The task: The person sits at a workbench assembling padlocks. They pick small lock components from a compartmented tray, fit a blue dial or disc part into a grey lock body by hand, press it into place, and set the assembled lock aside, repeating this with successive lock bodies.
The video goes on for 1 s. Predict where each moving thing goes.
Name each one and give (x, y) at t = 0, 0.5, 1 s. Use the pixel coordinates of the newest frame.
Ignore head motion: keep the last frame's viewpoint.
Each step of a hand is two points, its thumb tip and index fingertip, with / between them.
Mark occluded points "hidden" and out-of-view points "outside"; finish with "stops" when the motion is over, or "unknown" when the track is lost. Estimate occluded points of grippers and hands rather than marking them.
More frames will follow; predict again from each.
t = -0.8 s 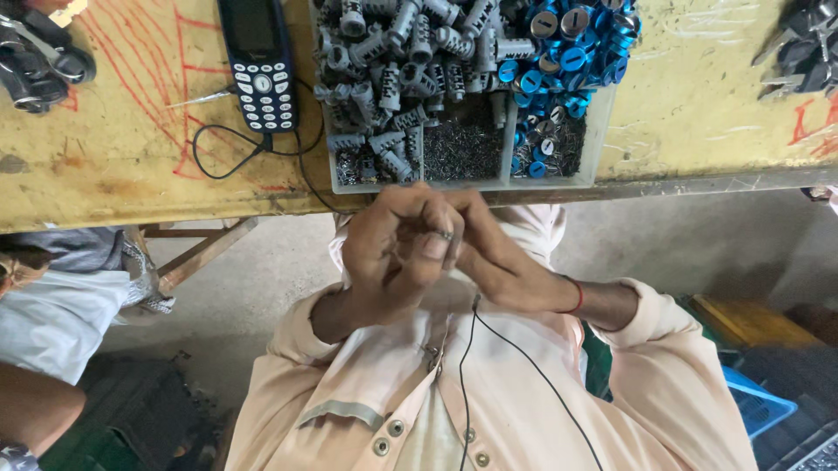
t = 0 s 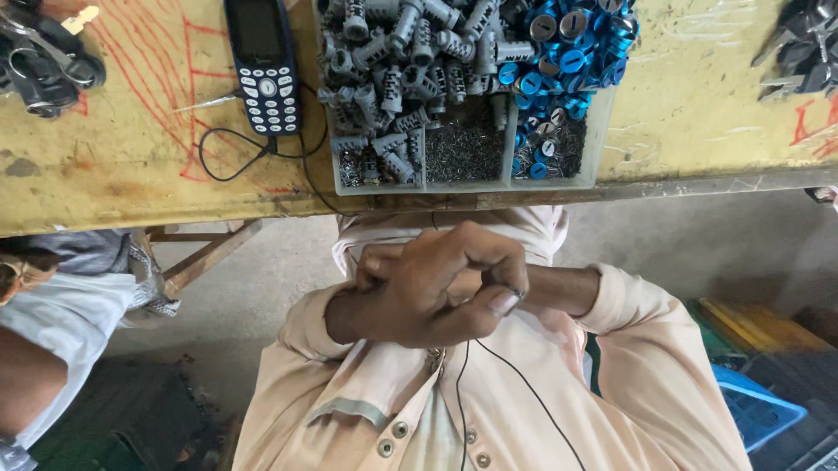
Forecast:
small grey lock cylinder: (519, 293) (479, 231) (485, 216)
left hand: (508, 294)/(509, 265) (471, 242)/(469, 222) (477, 225)/(483, 210)
right hand: (381, 305)/(357, 278) (484, 235)/(478, 194) (498, 212)/(483, 187)

